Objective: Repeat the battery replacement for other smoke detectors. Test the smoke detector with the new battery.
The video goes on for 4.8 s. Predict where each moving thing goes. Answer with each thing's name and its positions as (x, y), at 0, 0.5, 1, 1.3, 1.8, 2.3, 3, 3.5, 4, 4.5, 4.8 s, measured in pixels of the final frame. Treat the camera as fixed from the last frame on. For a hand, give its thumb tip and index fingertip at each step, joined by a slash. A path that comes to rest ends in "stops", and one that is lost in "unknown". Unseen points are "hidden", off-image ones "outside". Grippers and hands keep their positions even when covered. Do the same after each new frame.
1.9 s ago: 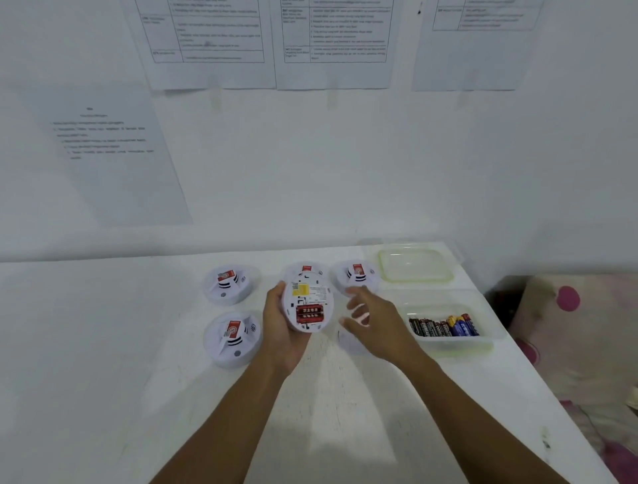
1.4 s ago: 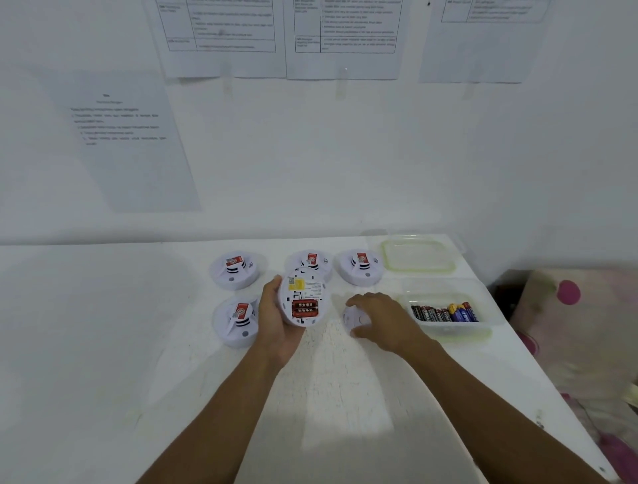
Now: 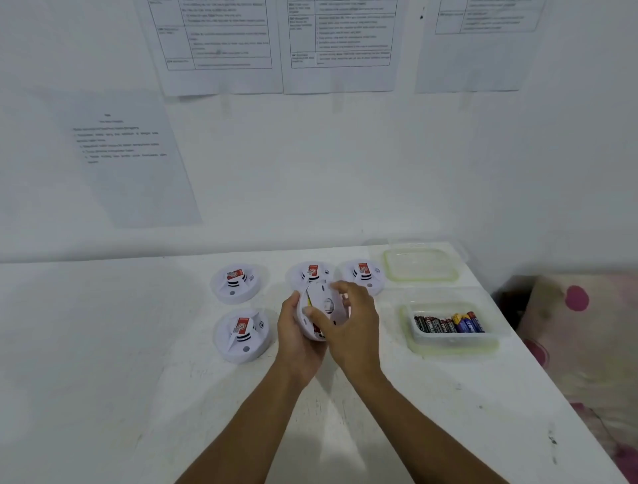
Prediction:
white round smoke detector: (316, 312) (315, 307) (313, 304) (314, 303) (317, 306) (346, 309) (353, 314) (350, 320) (351, 323) stops
left hand: (302, 293)/(331, 288) (295, 291)/(319, 287) (296, 286)/(320, 283) (296, 289)/(320, 281) (278, 275)/(320, 277) (325, 307)/(332, 299) (337, 316)/(335, 295) (334, 322)/(334, 303) (335, 325)/(335, 306) stops
right hand: (307, 308)/(331, 282) (311, 316)/(318, 297) (310, 310)/(317, 295) (307, 301)/(319, 287) (326, 290)/(335, 273) (355, 302)/(358, 285) (351, 338)/(367, 299) (352, 342)/(358, 298) (352, 346)/(359, 300) (365, 318)/(360, 300) (367, 317)/(359, 301)

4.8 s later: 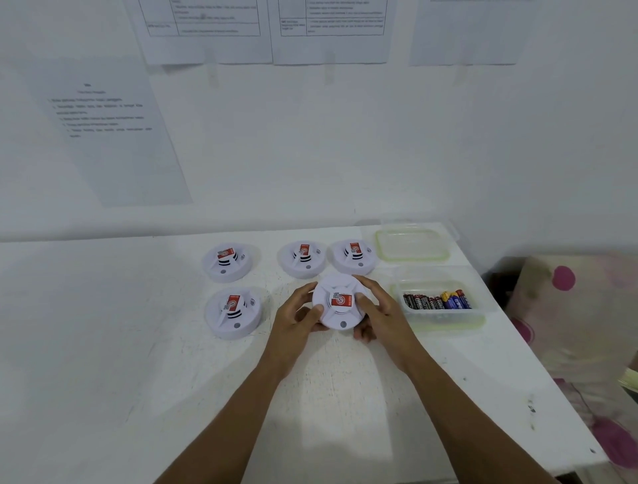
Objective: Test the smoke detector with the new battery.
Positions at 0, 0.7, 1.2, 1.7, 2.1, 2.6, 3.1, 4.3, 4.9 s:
white round smoke detector: (340, 301) (339, 304) (339, 305) (341, 305) (340, 306) (341, 306) (340, 307) (339, 310) (322, 310)
left hand: (323, 302)/(322, 285) (323, 302)/(323, 287) (323, 301)/(320, 287) (321, 302)/(321, 287) (320, 304)/(321, 288) (320, 303)/(321, 288) (320, 303)/(322, 288) (324, 305)/(318, 300) (277, 290)/(271, 281)
right hand: (357, 294)/(350, 277) (356, 297)/(352, 283) (356, 298)/(353, 283) (357, 298)/(353, 282) (357, 299)/(353, 283) (357, 299)/(354, 282) (357, 300)/(352, 284) (355, 301)/(355, 287) (329, 298)/(320, 290)

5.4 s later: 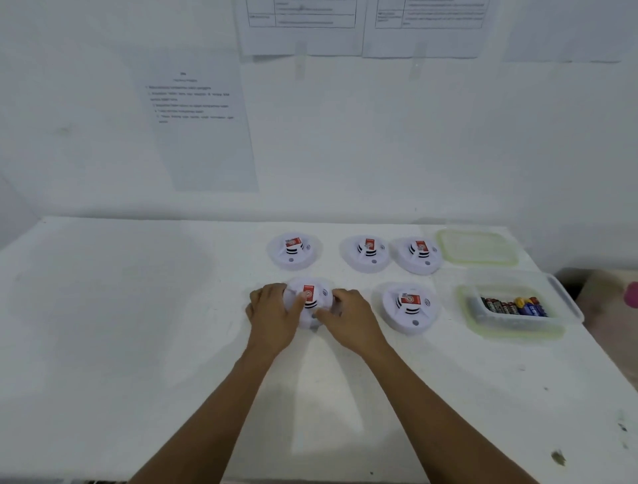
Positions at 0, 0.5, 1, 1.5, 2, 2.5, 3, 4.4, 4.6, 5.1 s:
white round smoke detector: (308, 300) (320, 297) (321, 299) (322, 299) (322, 300) (318, 296) (313, 297) stops
left hand: (307, 291)/(292, 298) (315, 295)/(308, 278) (313, 296)/(310, 279) (305, 294)/(305, 275) (305, 295)/(307, 278) (301, 292)/(304, 274) (292, 296)/(293, 281) (294, 297)/(298, 281) stops
right hand: (315, 311)/(326, 313) (320, 317)/(335, 279) (320, 318)/(337, 280) (320, 317)/(338, 279) (339, 292)/(337, 283) (335, 289)/(333, 278) (328, 291)/(327, 279) stops

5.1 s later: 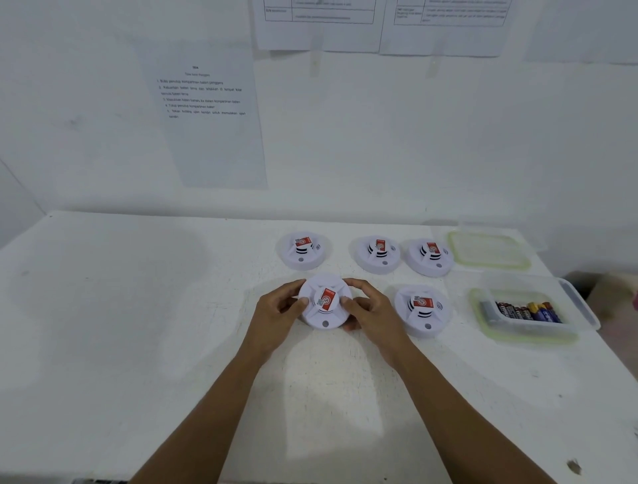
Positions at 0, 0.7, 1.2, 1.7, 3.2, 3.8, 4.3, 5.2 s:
white round smoke detector: (303, 250) (303, 250) (303, 250) (303, 250) (313, 221) stops
left hand: (305, 298)/(310, 280) (308, 297)/(307, 289) (310, 298)/(303, 298) (281, 254)/(273, 276) (299, 223)/(296, 212) stops
right hand: (343, 296)/(340, 281) (342, 301)/(341, 285) (342, 304)/(341, 290) (321, 253)/(324, 244) (312, 240)/(323, 208) (311, 241)/(324, 208) (323, 218)/(322, 206) (325, 217)/(325, 206)

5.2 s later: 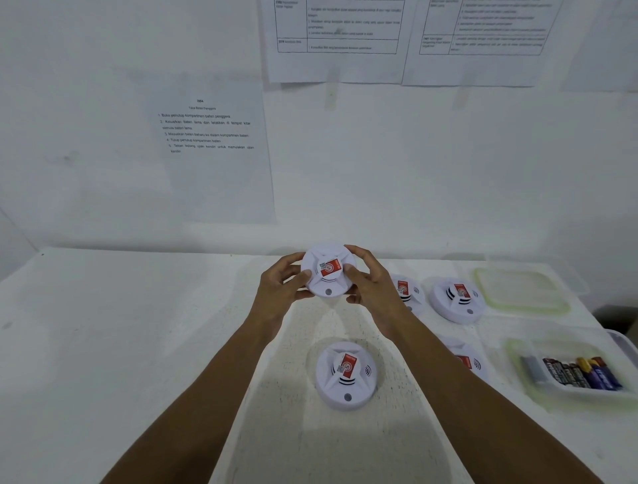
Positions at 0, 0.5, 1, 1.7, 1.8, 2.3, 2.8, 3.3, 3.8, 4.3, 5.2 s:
white round smoke detector: (329, 268) (329, 268) (329, 269) (327, 269) (327, 269) (326, 269) (319, 291) stops
white round smoke detector: (403, 294) (403, 294) (403, 294) (403, 294) (403, 294) (403, 294) (403, 294) (403, 294) (403, 294) (403, 294) (408, 276)
left hand: (310, 270)/(308, 256) (310, 270)/(307, 256) (311, 271)/(308, 257) (308, 270)/(305, 256) (310, 270)/(306, 256) (308, 270)/(304, 257) (302, 293)/(302, 278) (293, 282)/(292, 299) (300, 280)/(298, 270) (380, 287)/(375, 298) (392, 271)/(390, 257)
right hand: (344, 263)/(342, 249) (343, 262)/(342, 249) (344, 262)/(343, 249) (343, 261)/(341, 248) (343, 261)/(341, 248) (342, 262)/(340, 248) (339, 288)/(334, 270) (333, 285)/(329, 291) (344, 277)/(344, 266) (416, 283)/(416, 274) (406, 296)/(418, 257)

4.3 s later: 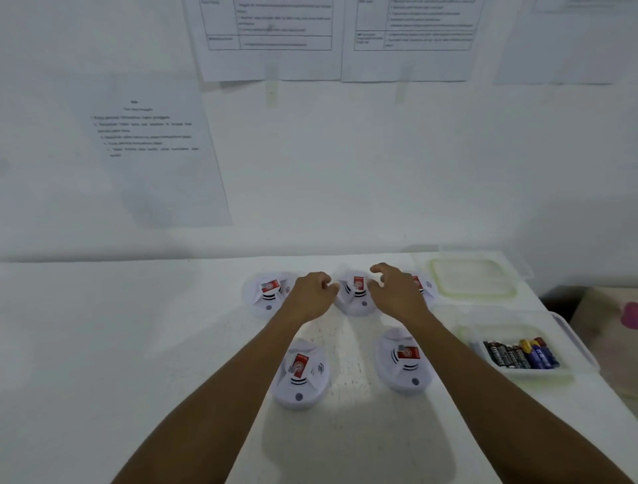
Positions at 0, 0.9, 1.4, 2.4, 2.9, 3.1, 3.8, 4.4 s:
white round smoke detector: (357, 291) (359, 272) (365, 277) (361, 279) (364, 280) stops
left hand: (335, 284)/(331, 295) (341, 268)/(339, 254) (348, 271)/(343, 256) (343, 273)/(339, 258) (345, 275)/(340, 260) stops
right hand: (370, 277)/(372, 268) (355, 291)/(368, 252) (362, 297)/(377, 251) (377, 274)/(372, 254) (379, 274)/(373, 255) stops

